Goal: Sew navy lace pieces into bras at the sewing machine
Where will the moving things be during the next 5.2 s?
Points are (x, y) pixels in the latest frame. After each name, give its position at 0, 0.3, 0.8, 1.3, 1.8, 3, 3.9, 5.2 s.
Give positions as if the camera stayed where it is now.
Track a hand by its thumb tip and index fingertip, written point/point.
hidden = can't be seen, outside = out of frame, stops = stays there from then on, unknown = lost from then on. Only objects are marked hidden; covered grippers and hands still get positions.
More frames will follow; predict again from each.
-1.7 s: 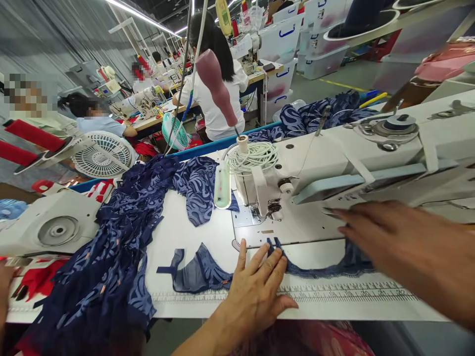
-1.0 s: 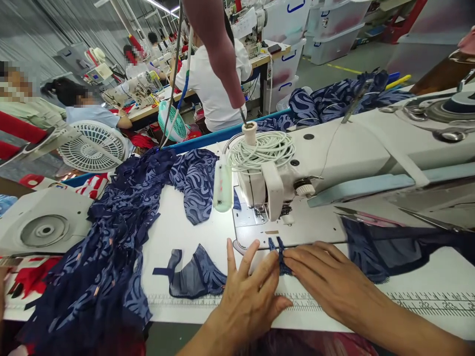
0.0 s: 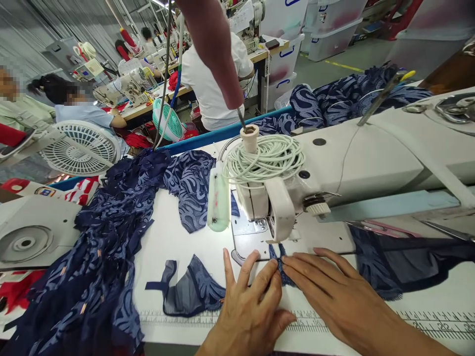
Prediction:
navy lace bra band with side wings: (282, 269) (281, 269) (277, 283) (270, 283) (280, 278) (272, 283) (248, 297) (257, 273)
left hand: (286, 309)/(281, 273) (285, 306)/(281, 275) (194, 304)/(199, 295) (189, 305)/(194, 297) (195, 299)/(195, 282) (201, 307)/(200, 291) (221, 306)/(226, 306) (224, 269)/(231, 256)
right hand: (308, 287)/(281, 268) (304, 284)/(280, 267) (334, 293)/(314, 285) (299, 308)/(271, 303) (359, 292)/(333, 278) (312, 308)/(273, 303) (253, 296)/(248, 305) (288, 265)/(261, 267)

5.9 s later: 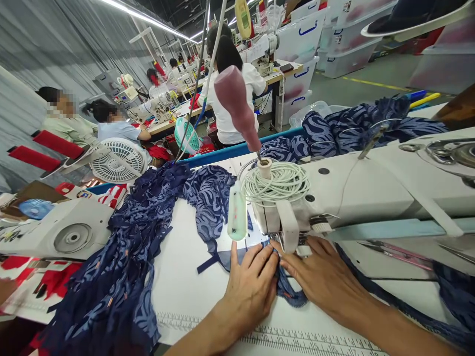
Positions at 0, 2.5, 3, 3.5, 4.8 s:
navy lace bra band with side wings: (291, 287) outside outside outside outside
scissors with red and yellow handles: (460, 254) hidden hidden outside outside
left hand: (271, 277)/(280, 252) outside outside outside outside

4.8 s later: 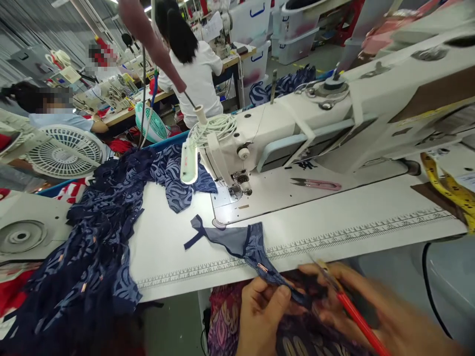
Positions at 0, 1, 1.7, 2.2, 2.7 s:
navy lace bra band with side wings: (281, 282) (241, 251) (244, 262) (242, 259) (245, 256)
scissors with red and yellow handles: (340, 293) (283, 256) (273, 249) (290, 255) (292, 259)
left hand: (287, 280)/(291, 282) (219, 232)/(223, 225) (232, 256)/(245, 249) (247, 254)/(249, 253) (252, 252)/(254, 253)
right hand: (318, 309)/(317, 294) (265, 271)/(268, 258) (258, 263)/(268, 269) (294, 268)/(289, 251) (292, 274)/(295, 261)

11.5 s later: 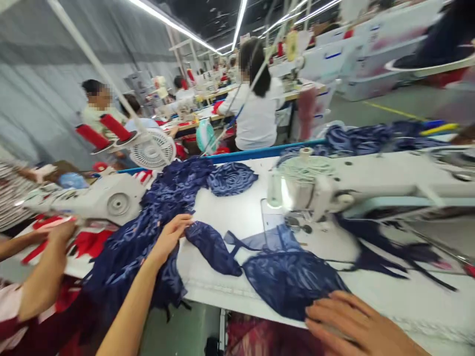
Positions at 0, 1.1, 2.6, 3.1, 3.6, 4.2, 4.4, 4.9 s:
navy lace bra band with side wings: (278, 240) (310, 267) (314, 271) (311, 266) (310, 268) (311, 261) (313, 261) (315, 264)
large navy lace bra cup: (291, 283) (274, 269) (272, 261) (272, 258) (270, 258) stops
left hand: (188, 219)/(193, 219) (284, 234)/(281, 237) (299, 253)/(297, 236) (296, 248)/(297, 232) (293, 244)/(296, 231) (293, 242)/(294, 228) (291, 241)/(294, 230) (292, 244)/(295, 233)
right hand: (339, 331)/(317, 314) (314, 256)/(298, 250) (318, 241)/(301, 238) (319, 240)/(315, 251) (315, 240)/(301, 239) (325, 234)/(315, 239) (330, 226)/(314, 224) (331, 229)/(318, 231)

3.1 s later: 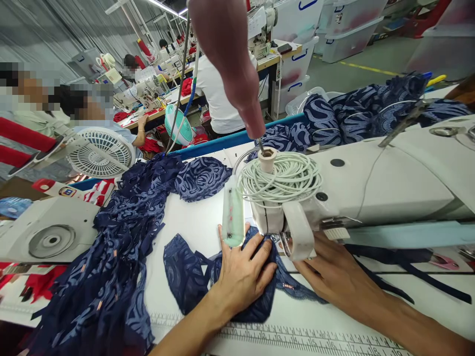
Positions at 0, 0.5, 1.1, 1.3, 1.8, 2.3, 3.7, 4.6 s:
navy lace bra band with side wings: (292, 285) (292, 286) (291, 280) (294, 281) (295, 285) (293, 283) (280, 264) (281, 263)
large navy lace bra cup: (249, 277) (247, 277) (245, 273) (247, 272) (247, 273) (244, 264) (241, 246) (244, 244)
left hand: (274, 265)/(275, 242) (271, 260)/(273, 241) (270, 257)/(270, 238) (268, 256)/(271, 239) (269, 260)/(272, 243) (271, 301)/(271, 272) (265, 263)/(277, 251) (268, 262)/(275, 251)
right hand: (299, 254)/(295, 266) (295, 250)/(279, 249) (304, 250)/(294, 252) (310, 239)/(291, 234) (311, 243)/(296, 244) (309, 287)/(292, 279) (295, 285)/(280, 272) (291, 286)/(282, 270)

